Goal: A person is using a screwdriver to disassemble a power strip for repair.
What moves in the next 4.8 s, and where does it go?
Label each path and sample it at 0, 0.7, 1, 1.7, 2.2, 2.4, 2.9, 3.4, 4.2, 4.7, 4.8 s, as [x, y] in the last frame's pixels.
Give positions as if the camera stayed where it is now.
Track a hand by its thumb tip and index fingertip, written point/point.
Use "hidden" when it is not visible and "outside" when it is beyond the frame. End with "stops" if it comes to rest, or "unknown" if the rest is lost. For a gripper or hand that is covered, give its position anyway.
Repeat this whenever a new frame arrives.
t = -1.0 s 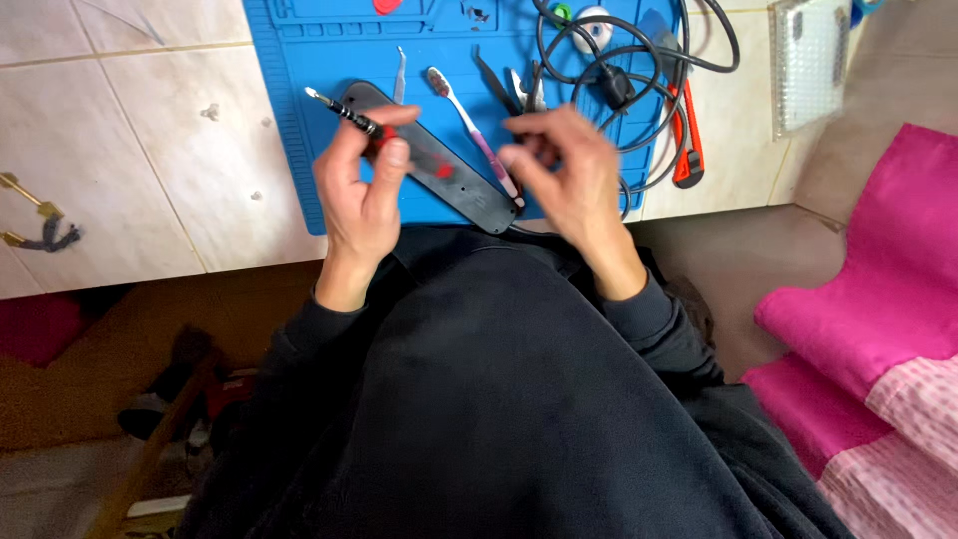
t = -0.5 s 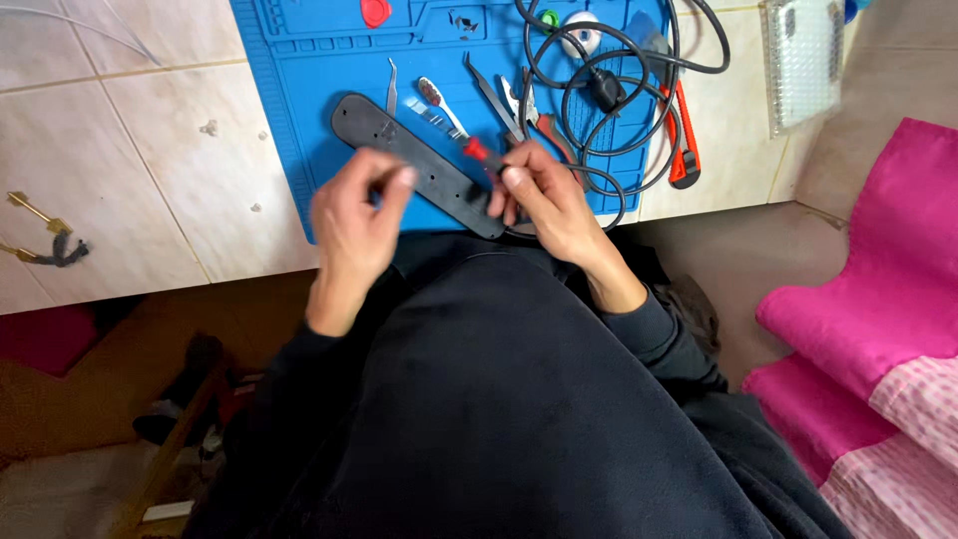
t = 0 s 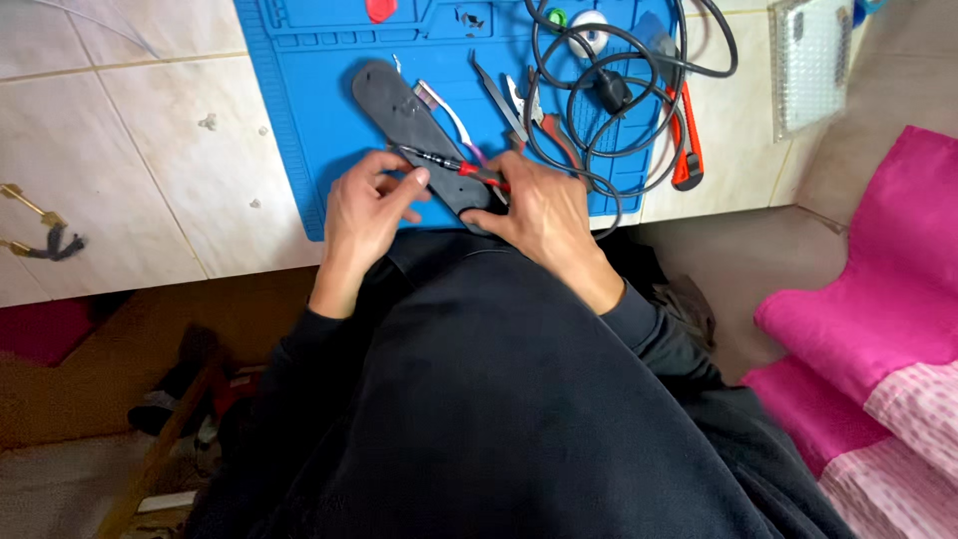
red and black screwdriver: [470, 171] [534, 128] [564, 134] [531, 153] [532, 163] [536, 175] [507, 214] [487, 223] [468, 208] [470, 193] [469, 196]
black power strip: [424, 144] [384, 80] [362, 75] [341, 77] [350, 71] [367, 84] [373, 91] [376, 92] [388, 89] [379, 86] [378, 88]
left hand: [426, 176]/[415, 174] [369, 114]/[400, 75] [331, 111]/[384, 75] [310, 118]/[372, 72] [326, 116]/[391, 90] [329, 106]/[399, 82] [335, 112]/[401, 79] [338, 106]/[403, 81] [356, 104]/[415, 99] [348, 107]/[408, 99] [347, 106]/[407, 96]
right hand: [468, 220]/[495, 174] [549, 164]/[518, 136] [583, 166]/[583, 150] [556, 179]/[558, 156] [559, 176]/[562, 156] [569, 183]/[583, 165] [528, 225]/[553, 209] [504, 234]/[520, 229] [477, 221]/[492, 219] [462, 217]/[499, 184] [470, 205]/[489, 194]

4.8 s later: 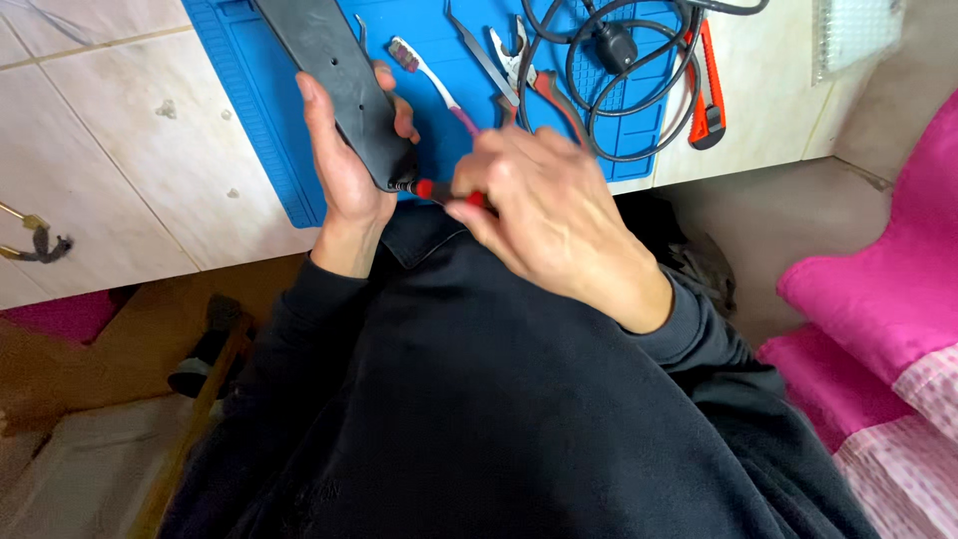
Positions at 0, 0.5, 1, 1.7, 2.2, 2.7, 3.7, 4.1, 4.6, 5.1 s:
red and black screwdriver: [446, 192] [455, 169] [456, 193] [444, 205] [451, 205] [476, 202] [440, 173] [483, 149] [495, 140] [477, 139]
black power strip: [335, 66] [334, 61] [333, 67] [328, 64] [314, 66] [302, 64] [275, 74] [316, 57] [364, 43] [359, 45]
left hand: [306, 88]/[377, 67] [301, 83]/[382, 67] [298, 91]/[380, 77] [297, 94]/[375, 75] [289, 98]/[368, 78] [273, 101]/[362, 72] [257, 119]/[314, 40] [277, 94]/[368, 41] [340, 82]/[394, 24] [360, 79]/outside
right hand: [448, 202]/[470, 188] [482, 167]/[488, 163] [454, 219]/[505, 180] [446, 230]/[474, 221] [445, 274]/[503, 208] [485, 230]/[548, 211] [387, 202]/[433, 156] [426, 175]/[435, 112] [434, 168]/[441, 126] [409, 174]/[439, 109]

